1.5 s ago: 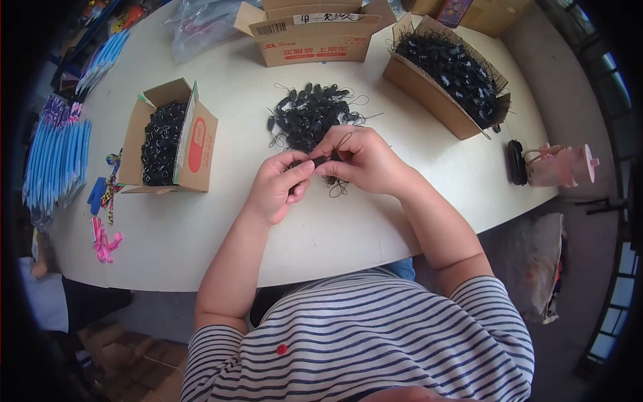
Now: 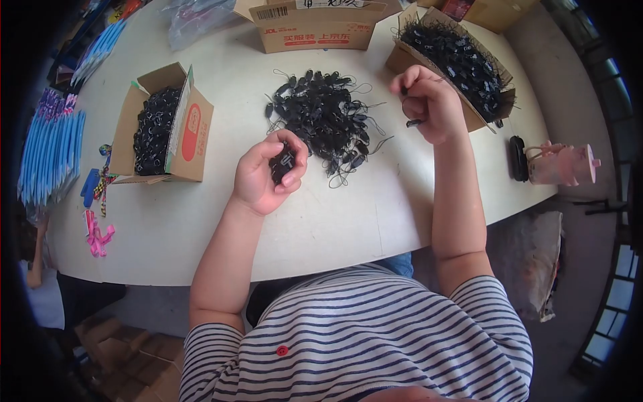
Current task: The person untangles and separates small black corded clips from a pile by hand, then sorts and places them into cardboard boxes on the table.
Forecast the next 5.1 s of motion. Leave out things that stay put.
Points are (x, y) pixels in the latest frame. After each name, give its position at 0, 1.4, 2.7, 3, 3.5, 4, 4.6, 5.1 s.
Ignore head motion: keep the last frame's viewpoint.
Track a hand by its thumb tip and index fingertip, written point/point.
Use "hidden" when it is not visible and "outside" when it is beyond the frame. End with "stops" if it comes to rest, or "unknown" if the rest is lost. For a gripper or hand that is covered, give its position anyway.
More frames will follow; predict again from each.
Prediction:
handful of black clips: (282, 165) (298, 173) (297, 169) (296, 169) (287, 164) (124, 117) hidden hidden
bunch of black corded clips: (410, 105) (361, 149) (343, 148) (338, 150) (356, 110) (368, 105) (365, 106) (362, 108)
left hand: (277, 140)/(289, 149) (300, 140)/(317, 152) (311, 153)/(314, 155) (309, 151)/(311, 153) (294, 141)/(301, 145) (116, 89)/(125, 90) (149, 118)/(158, 95) (140, 137)/(146, 118)
right hand: (411, 90)/(411, 82) (335, 155)/(333, 152) (326, 163)/(322, 149) (327, 161)/(322, 149) (345, 112)/(344, 102) (349, 107)/(348, 99) (346, 112)/(345, 103) (340, 118)/(340, 109)

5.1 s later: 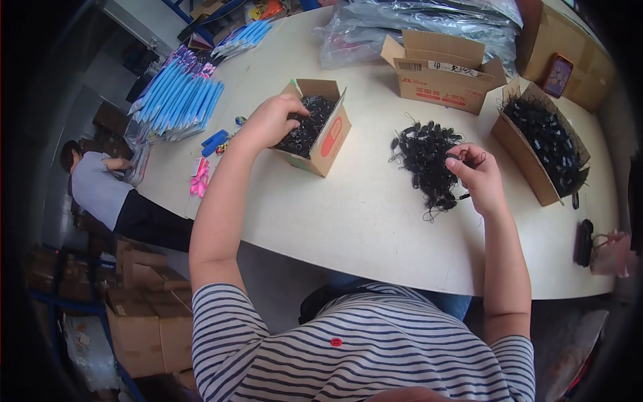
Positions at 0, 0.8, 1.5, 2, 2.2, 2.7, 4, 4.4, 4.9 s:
left hand: (295, 123)/(304, 112) (400, 162)/(398, 162) (402, 164)/(399, 165) (403, 163)/(401, 166) (403, 164)/(401, 166) (418, 179)/(424, 175) (417, 180)/(421, 180) stops
right hand: (447, 162)/(449, 155) (462, 140)/(463, 141) (445, 54)/(452, 47) (439, 125)/(429, 122) (436, 128)/(427, 126) (423, 189)/(421, 176) (428, 187)/(430, 180) stops

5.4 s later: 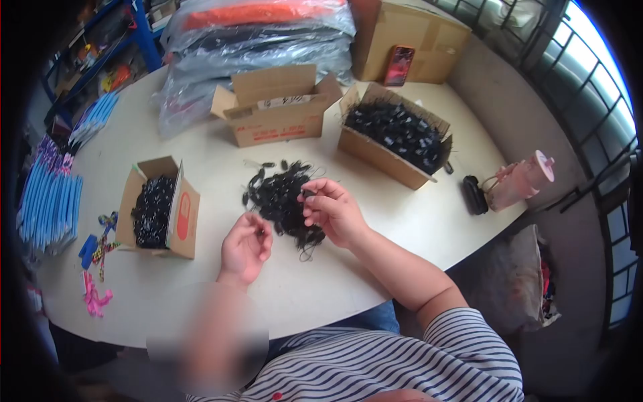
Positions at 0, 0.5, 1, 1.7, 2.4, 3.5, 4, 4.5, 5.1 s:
bunch of black corded clips: (309, 196) hidden hidden hidden (288, 229) (309, 212) (321, 194) (292, 238) (324, 216)
left hand: (251, 224)/(257, 222) (281, 240)/(275, 225) (284, 242)/(277, 231) (272, 233)/(272, 236) (278, 232)/(278, 235) (257, 224)/(260, 229) (255, 221)/(264, 228) (283, 239)/(279, 235) (279, 245)/(272, 233)
right hand: (310, 197)/(306, 186) (309, 196)/(303, 195) (300, 226)/(301, 211) (288, 251)/(290, 241) (291, 237)/(291, 230) (297, 217)/(294, 205) (310, 190)/(303, 197) (283, 249)/(276, 249) (317, 199)/(315, 203)

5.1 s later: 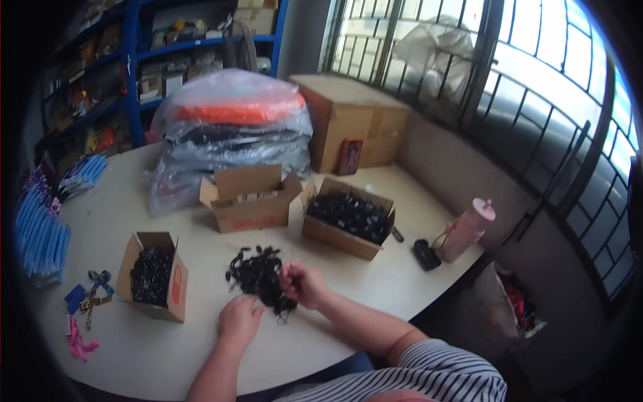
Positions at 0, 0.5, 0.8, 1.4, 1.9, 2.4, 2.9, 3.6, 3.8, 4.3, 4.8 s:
bunch of black corded clips: (295, 282) (279, 289) (278, 287) (267, 295) (288, 278) (273, 295) (271, 294) (276, 299) (276, 299) (290, 278) (296, 274)
left hand: (261, 309)/(255, 300) (262, 302)/(256, 292) (261, 299)/(257, 297) (252, 294)/(259, 298) (248, 290)/(258, 294) (255, 294)/(262, 302) (259, 297)/(261, 300) (261, 299)/(262, 302) (260, 298)/(261, 301) (237, 292)/(244, 295) (241, 291)/(248, 297)
right hand: (288, 270)/(287, 273) (279, 295)/(279, 283) (280, 291)/(278, 282) (265, 304)/(258, 291) (271, 286)/(268, 269) (266, 302)/(262, 292) (267, 301)/(264, 291) (269, 302)/(267, 295) (269, 302)/(268, 296) (291, 269)/(285, 272) (289, 258)/(285, 262)

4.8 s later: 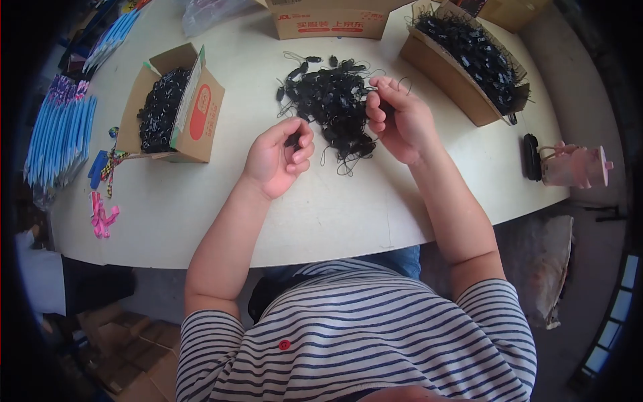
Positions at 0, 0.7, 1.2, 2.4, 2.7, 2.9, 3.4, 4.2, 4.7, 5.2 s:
bunch of black corded clips: (388, 110) (382, 107) (377, 105) (349, 142) (354, 133) (359, 131) (350, 136) (350, 135) (350, 139) (384, 112)
left hand: (293, 120)/(302, 131) (324, 147)/(318, 144) (325, 142)/(325, 128) (323, 146)/(315, 134) (327, 140)/(323, 134) (326, 134)/(327, 134) (320, 132)/(325, 135) (317, 132)/(322, 134) (317, 134)/(325, 136) (283, 116)/(293, 128)
right hand: (383, 82)/(375, 86) (345, 113)/(337, 114) (386, 75)/(366, 106) (330, 147)/(338, 141) (332, 137)/(337, 133) (336, 135)/(338, 128) (328, 145)/(330, 127) (332, 142)/(333, 126) (336, 143)/(333, 128) (389, 85)/(377, 88)

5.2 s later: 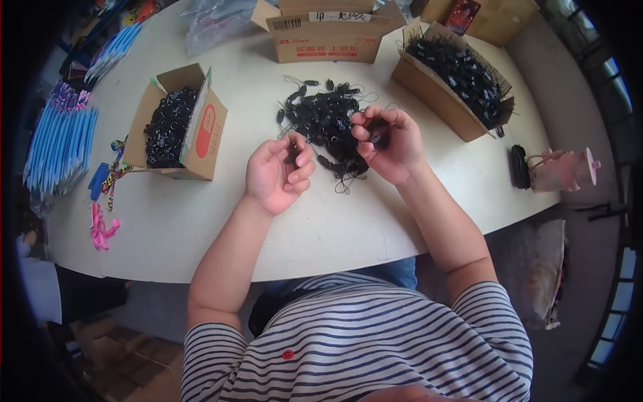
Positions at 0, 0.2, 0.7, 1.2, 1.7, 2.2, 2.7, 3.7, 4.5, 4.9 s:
cardboard box with red print and a white handwritten label: (328, 30) (328, 30) (328, 30) (322, 22) (328, 20) (323, 23) (320, 17) (327, 24) stops
bunch of black corded clips: (378, 133) (391, 105) hidden hidden hidden hidden hidden hidden hidden hidden
left hand: (286, 137)/(295, 148) (283, 134)/(289, 147) (284, 136)/(286, 150) (290, 137)/(292, 152) (291, 138)/(292, 155) (290, 138)/(291, 156) (288, 139)/(292, 148) (299, 137)/(311, 144) (296, 135)/(300, 137) (310, 147)/(311, 148)
right hand: (382, 108)/(371, 111) (396, 77)/(383, 83) outside (326, 49)/(319, 39) (319, 59)/(327, 33) (329, 50)/(333, 38) (332, 52)/(336, 24) (331, 127)/(331, 119) (345, 135)/(343, 122) (330, 152)/(333, 103)

